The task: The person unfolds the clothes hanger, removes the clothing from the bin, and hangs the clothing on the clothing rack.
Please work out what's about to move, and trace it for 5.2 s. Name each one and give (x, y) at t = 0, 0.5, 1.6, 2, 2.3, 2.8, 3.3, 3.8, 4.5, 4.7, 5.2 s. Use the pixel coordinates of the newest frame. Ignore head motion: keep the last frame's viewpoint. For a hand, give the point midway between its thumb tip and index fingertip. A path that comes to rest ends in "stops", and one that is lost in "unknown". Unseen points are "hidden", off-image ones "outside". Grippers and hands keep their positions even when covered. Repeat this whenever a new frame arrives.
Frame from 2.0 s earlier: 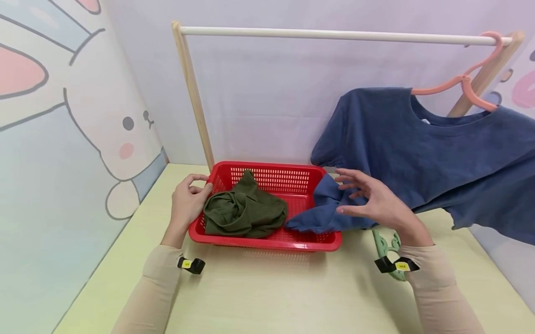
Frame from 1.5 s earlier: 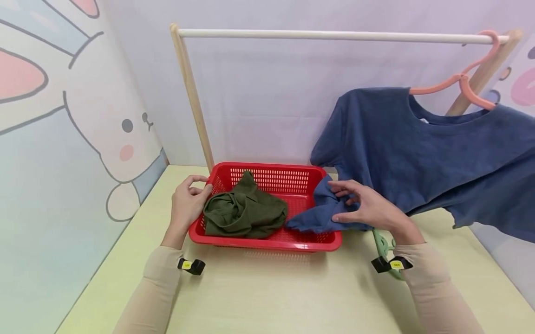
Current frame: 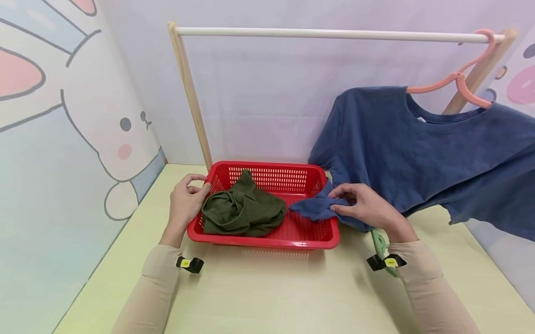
blue T-shirt: (414, 159) (415, 159) (414, 154) (414, 148) (415, 146) (413, 157) stops
right hand: (333, 207) (332, 207) (377, 173) (403, 162) (416, 157) (420, 151) (418, 149) (424, 147) (467, 150) (473, 156) (457, 188)

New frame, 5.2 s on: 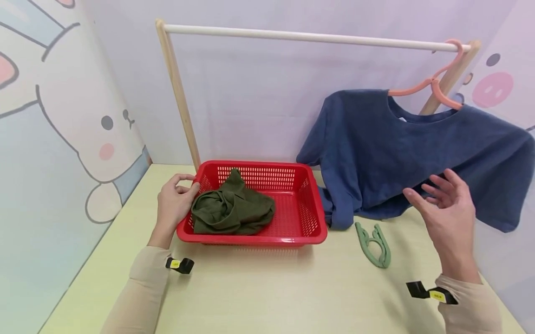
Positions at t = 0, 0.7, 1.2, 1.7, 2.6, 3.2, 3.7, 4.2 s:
right hand: (433, 183) (408, 216) (397, 226) (384, 230) (376, 239) stops

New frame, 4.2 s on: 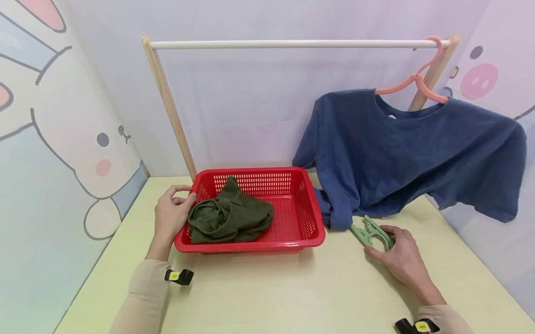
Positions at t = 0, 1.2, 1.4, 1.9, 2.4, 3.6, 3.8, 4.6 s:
green folding clothes hanger: (374, 236) (373, 180) (368, 160) (342, 147) (338, 150) (335, 149) (335, 149) (321, 156)
left hand: (190, 192) (190, 192) (191, 192) (190, 192) (190, 192) (184, 178) (193, 168) (269, 165)
right hand: (378, 240) (378, 183) (372, 163) (347, 148) (342, 150) (339, 150) (339, 150) (323, 157)

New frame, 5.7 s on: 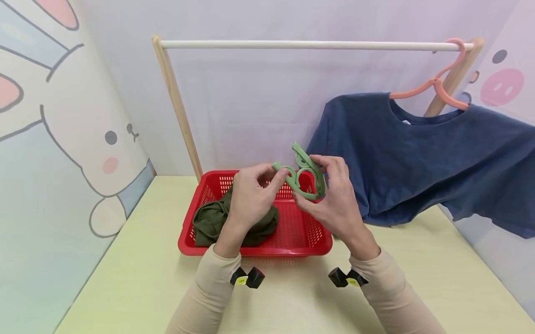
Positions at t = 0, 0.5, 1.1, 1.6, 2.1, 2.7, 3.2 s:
green folding clothes hanger: (303, 174) (294, 179) (301, 191) (301, 197) (300, 197) (307, 196) hidden
left hand: (287, 177) (282, 174) (293, 182) (292, 182) (280, 176) (268, 192) unknown
right hand: (305, 178) (319, 169) (315, 188) (318, 189) (326, 181) (338, 171) unknown

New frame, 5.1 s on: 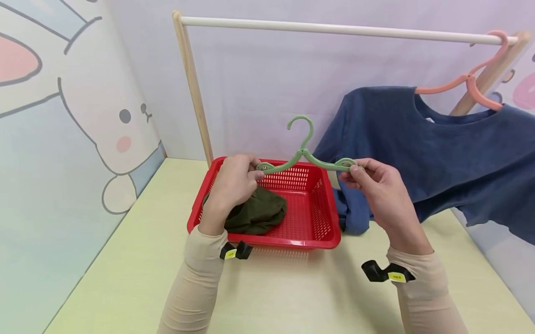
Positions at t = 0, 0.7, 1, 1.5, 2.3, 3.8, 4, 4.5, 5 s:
green folding clothes hanger: (303, 153) (312, 157) (322, 156) (311, 161) (306, 161) (299, 158) (292, 157) (278, 153) (278, 151)
left hand: (263, 174) (269, 174) (281, 174) (291, 174) (286, 174) (277, 169) (269, 167) (256, 162) (254, 161)
right hand: (350, 169) (354, 182) (364, 176) (355, 182) (343, 176) (358, 168) (361, 170) (361, 181) (359, 185)

